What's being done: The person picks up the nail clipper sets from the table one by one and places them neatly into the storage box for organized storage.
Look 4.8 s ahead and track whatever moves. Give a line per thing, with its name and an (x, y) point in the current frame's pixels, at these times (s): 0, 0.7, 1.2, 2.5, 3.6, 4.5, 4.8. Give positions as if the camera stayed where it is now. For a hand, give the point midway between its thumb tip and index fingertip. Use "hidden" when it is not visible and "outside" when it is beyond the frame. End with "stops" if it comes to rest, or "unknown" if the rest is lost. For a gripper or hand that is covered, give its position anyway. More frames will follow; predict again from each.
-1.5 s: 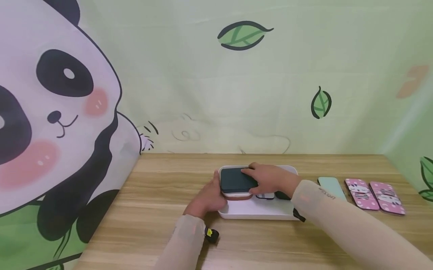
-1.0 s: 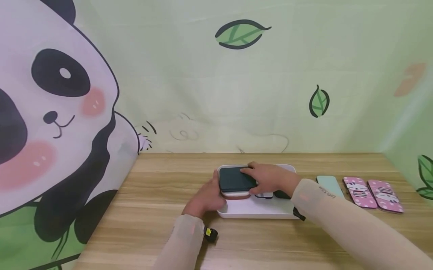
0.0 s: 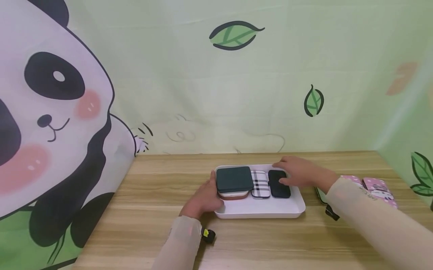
mint green nail clipper case: (322, 196) (322, 196) (322, 196) (318, 186) (313, 187) stops
right hand: (269, 172) (284, 171) (300, 179) (303, 183) (300, 188) stops

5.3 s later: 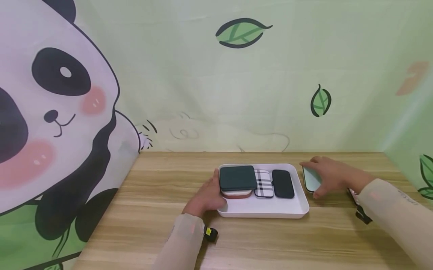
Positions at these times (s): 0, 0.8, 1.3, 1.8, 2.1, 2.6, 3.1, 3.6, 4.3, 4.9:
mint green nail clipper case: (312, 178) (285, 178) (272, 180) (266, 182) stops
right hand: (296, 176) (271, 175) (260, 178) (256, 180) (253, 181) (252, 180) (251, 180) (251, 180) (265, 168) (293, 162)

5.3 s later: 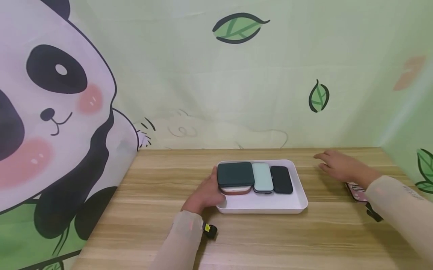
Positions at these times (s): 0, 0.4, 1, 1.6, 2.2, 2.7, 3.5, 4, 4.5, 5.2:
pink cartoon nail clipper case: (357, 192) (357, 192) (357, 192) (356, 186) (354, 186) (353, 185) (345, 183) (327, 174) (309, 171) (285, 175)
right hand: (306, 160) (314, 163) (323, 174) (336, 185) (335, 183) (333, 182) (325, 178) (308, 170) (293, 168) (272, 171)

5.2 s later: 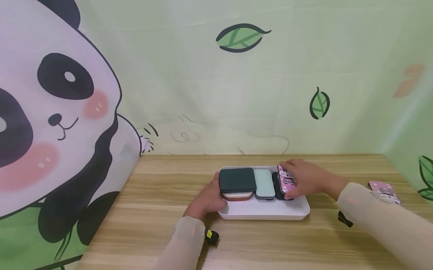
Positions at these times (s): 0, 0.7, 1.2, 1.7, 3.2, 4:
right hand: (273, 176) (271, 179) (271, 180) (271, 181) (283, 175) (317, 174)

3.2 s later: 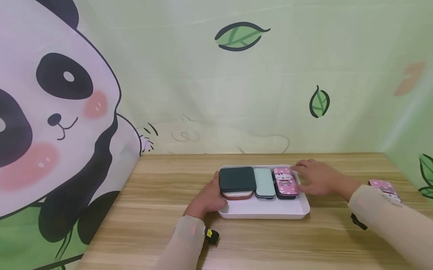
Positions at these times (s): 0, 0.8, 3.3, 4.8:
pink cartoon nail clipper case: (384, 190) hidden (376, 190) (319, 170)
right hand: (283, 174) (317, 173) (357, 183) (306, 169)

